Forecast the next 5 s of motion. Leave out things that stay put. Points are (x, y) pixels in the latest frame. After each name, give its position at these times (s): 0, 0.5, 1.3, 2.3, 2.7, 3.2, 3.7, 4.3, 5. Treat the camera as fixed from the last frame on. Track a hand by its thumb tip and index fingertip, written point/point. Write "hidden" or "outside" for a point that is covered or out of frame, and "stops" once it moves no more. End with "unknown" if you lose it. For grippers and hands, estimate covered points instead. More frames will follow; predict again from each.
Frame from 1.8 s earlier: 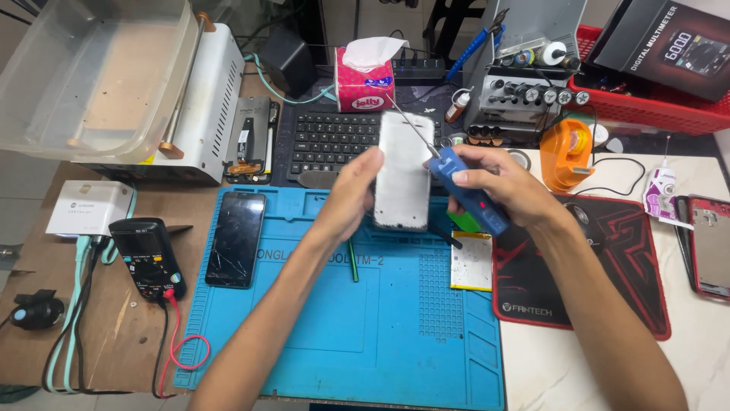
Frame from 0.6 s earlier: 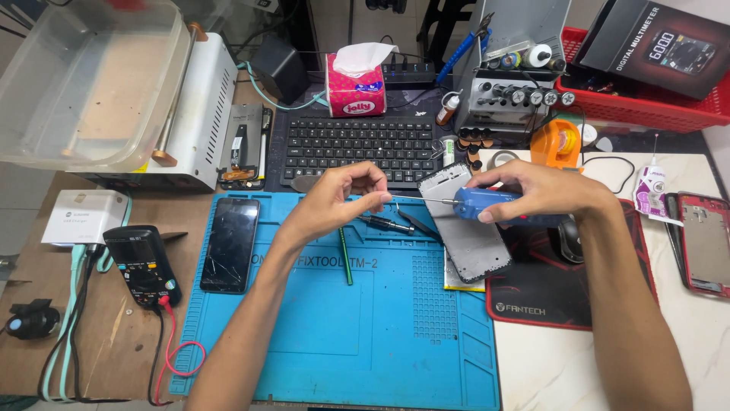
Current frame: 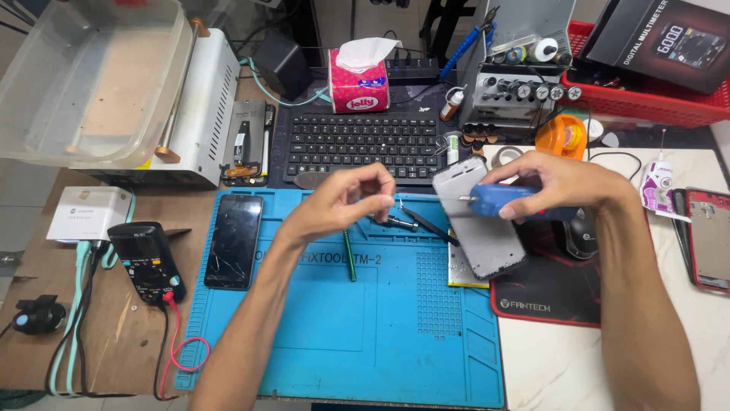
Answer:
grey phone frame with black rim: (478, 218) (474, 211) (470, 218) (432, 182) (380, 149) (349, 131) (353, 134) stops
blue rotary glue remover tool: (519, 204) (514, 198) (510, 204) (476, 186) (475, 173) (472, 174) (472, 178) stops
left hand: (394, 202)/(385, 206) (398, 200)/(396, 203) (399, 192)/(390, 194) (386, 162)/(435, 165) (350, 142)/(406, 157) (327, 138)/(356, 116) (332, 142)/(359, 119) (332, 142)/(361, 122) (336, 143)/(364, 124)
right hand: (503, 217)/(477, 197) (495, 208)/(476, 191) (490, 213)/(473, 192) (465, 185)/(442, 167) (458, 176)/(448, 141) (453, 189)/(451, 151) (451, 195)/(452, 155) (446, 202)/(451, 160) (447, 204)/(452, 163)

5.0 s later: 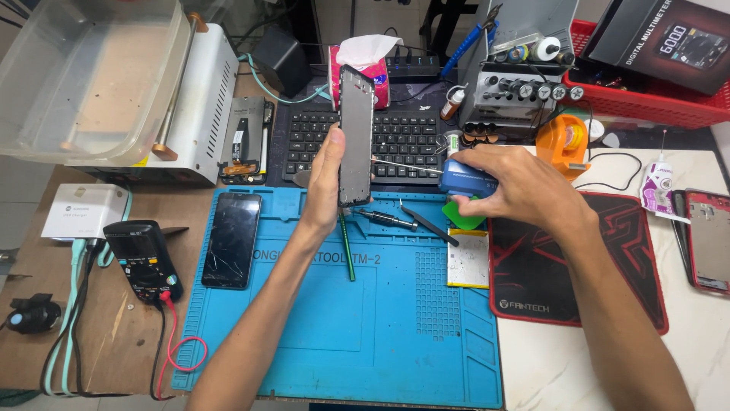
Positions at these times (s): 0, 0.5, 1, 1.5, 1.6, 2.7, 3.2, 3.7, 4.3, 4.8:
grey phone frame with black rim: (356, 136) (346, 130) (307, 154) (313, 156) (313, 157) (318, 160) (322, 161) (324, 162) (320, 160) (337, 165)
blue rotary glue remover tool: (472, 182) (468, 180) (444, 182) (439, 187) (439, 186) (442, 186) stops
left hand: (335, 140)/(364, 122) (338, 138)/(343, 108) (355, 158)/(352, 159) (356, 170)/(352, 137) (358, 168)/(349, 133) (362, 168)/(371, 142) (362, 171)/(371, 147) (367, 170)/(376, 136) (363, 168)/(369, 133) (376, 179)/(389, 152)
right hand: (447, 203)/(452, 162) (447, 199)/(450, 160) (419, 196)/(431, 156) (412, 202)/(425, 162) (412, 204)/(424, 163) (414, 207)/(426, 162) (415, 208)/(429, 162) (416, 207)/(428, 161) stops

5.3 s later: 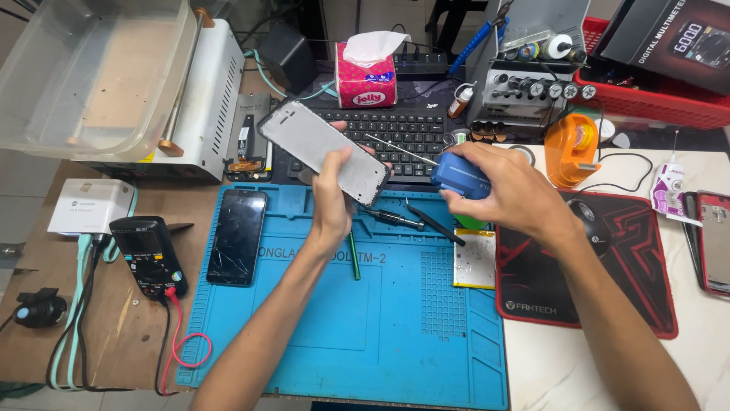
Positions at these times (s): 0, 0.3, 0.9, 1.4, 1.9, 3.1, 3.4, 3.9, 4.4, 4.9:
grey phone frame with black rim: (323, 151) (347, 154) (337, 146) (368, 141) (378, 144) (411, 181) (410, 180) (406, 179) (395, 153) (461, 208)
blue rotary glue remover tool: (465, 178) (479, 183) (483, 210) (469, 227) (485, 223) (476, 239) (473, 239) (473, 240) (475, 233) (495, 242)
left hand: (349, 139)/(364, 135) (313, 122)/(366, 118) (298, 123)/(360, 118) (334, 127)/(390, 155) (345, 137)/(386, 157) (391, 174)/(397, 188) (393, 172)/(398, 187) (393, 164)/(403, 177) (368, 140)/(399, 170) (433, 201)/(432, 168)
right hand: (442, 199)/(446, 157) (456, 205)/(456, 162) (458, 223)/(464, 180) (447, 239)/(449, 200) (466, 236)/(467, 194) (458, 253)/(454, 217) (456, 255)/(451, 219) (455, 255)/(450, 218) (453, 250)/(447, 207) (485, 230)/(458, 214)

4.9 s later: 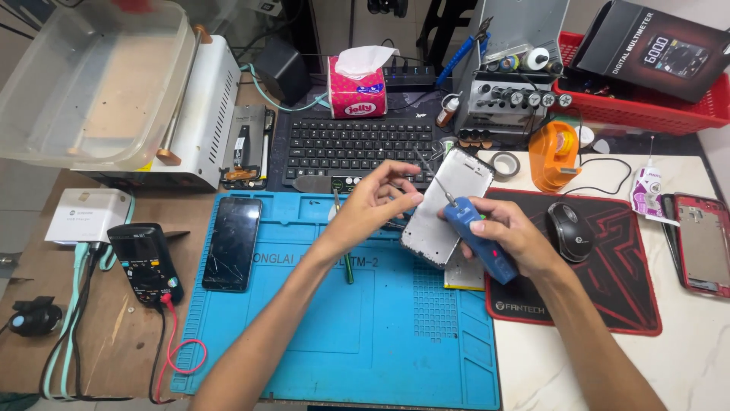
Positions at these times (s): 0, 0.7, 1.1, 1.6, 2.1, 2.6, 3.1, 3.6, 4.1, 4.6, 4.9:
grey phone frame with black rim: (447, 208) (456, 222) (462, 209) (466, 200) (462, 196) (475, 183) (470, 184) (467, 184) (459, 189) stops
blue rotary glue remover tool: (480, 240) (491, 248) (502, 230) (509, 214) (501, 211) (516, 200) (511, 203) (505, 204) stops
left hand: (419, 202)/(418, 170) (404, 209)/(401, 203) (400, 206)/(397, 203) (400, 200)/(392, 202) (395, 200)/(381, 204) (379, 190)/(374, 194) (384, 196)/(373, 202) (378, 196)/(374, 201) (394, 194)/(392, 197) (392, 192)/(393, 187) (379, 182)/(383, 179)
right hand: (469, 228)/(445, 215) (472, 246)/(460, 225) (477, 235)/(463, 214) (490, 222)/(470, 208) (488, 221)/(466, 200) (501, 210)/(479, 189) (495, 215)/(473, 193) (489, 215)/(469, 192) (478, 216)/(463, 198) (475, 215)/(460, 196) (481, 212)/(465, 193)

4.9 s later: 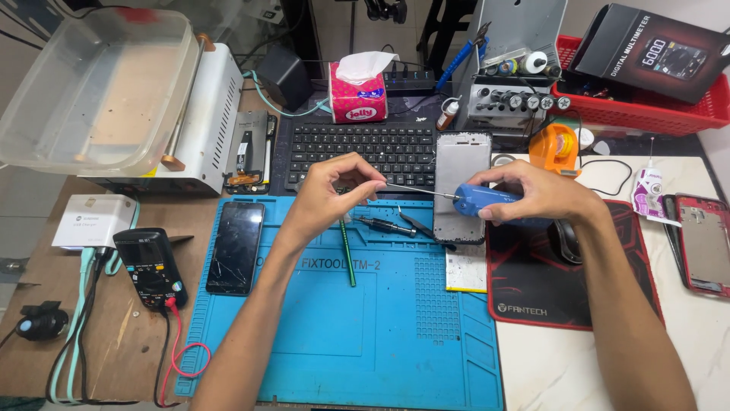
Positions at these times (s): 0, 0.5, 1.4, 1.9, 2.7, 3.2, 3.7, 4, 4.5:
grey phone frame with black rim: (462, 188) (431, 181) (353, 135) (376, 166) (395, 181) (404, 180) (407, 179) (407, 179) (400, 171)
blue rotary glue remover tool: (501, 205) (468, 208) (469, 192) (478, 195) (468, 215) (478, 214) (484, 212) (487, 211) (491, 208)
left hand: (380, 184)/(384, 181) (390, 172)/(439, 174) (323, 140)/(353, 126) (342, 148)/(377, 168) (375, 172)/(362, 181) (368, 166)/(359, 194) (363, 172)/(340, 191) (362, 173)/(352, 193) (368, 174)/(350, 189)
right hand: (482, 214)/(466, 195) (455, 210)/(435, 188) (455, 211)/(443, 177) (464, 216)/(447, 177) (454, 239)/(440, 201) (464, 237)/(451, 199) (473, 236)/(464, 205) (473, 238)/(466, 203) (477, 235)/(467, 188)

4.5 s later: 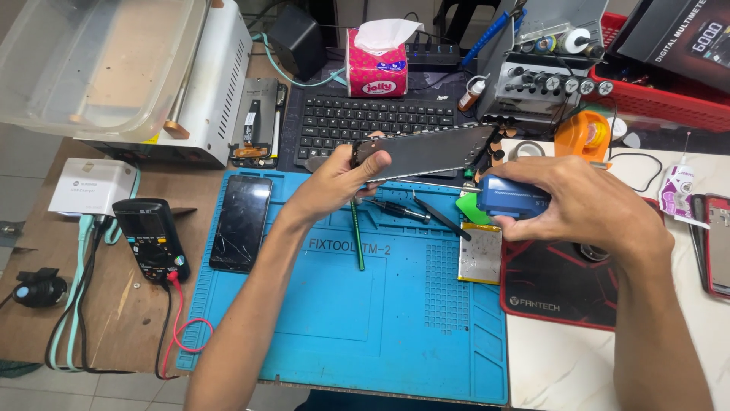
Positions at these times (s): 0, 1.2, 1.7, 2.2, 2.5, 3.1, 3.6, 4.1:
grey phone frame with black rim: (423, 154) (426, 150) (392, 97) (393, 97) (394, 98) stops
blue rotary glue remover tool: (517, 200) (513, 199) (520, 186) (516, 183) (517, 185) stops
left hand: (389, 156)/(366, 170) (391, 155)/(379, 169) (381, 135)/(378, 102) (387, 147)/(381, 108) (388, 147)/(381, 108) (388, 146)/(382, 107) (390, 150)/(385, 110) (392, 150)/(386, 107)
right hand: (499, 228)/(491, 177) (495, 231)/(489, 179) (499, 215)/(496, 161) (492, 211)/(493, 156) (492, 214)/(495, 155) (492, 213)/(493, 163) (491, 215)/(494, 166) (490, 215)/(494, 177)

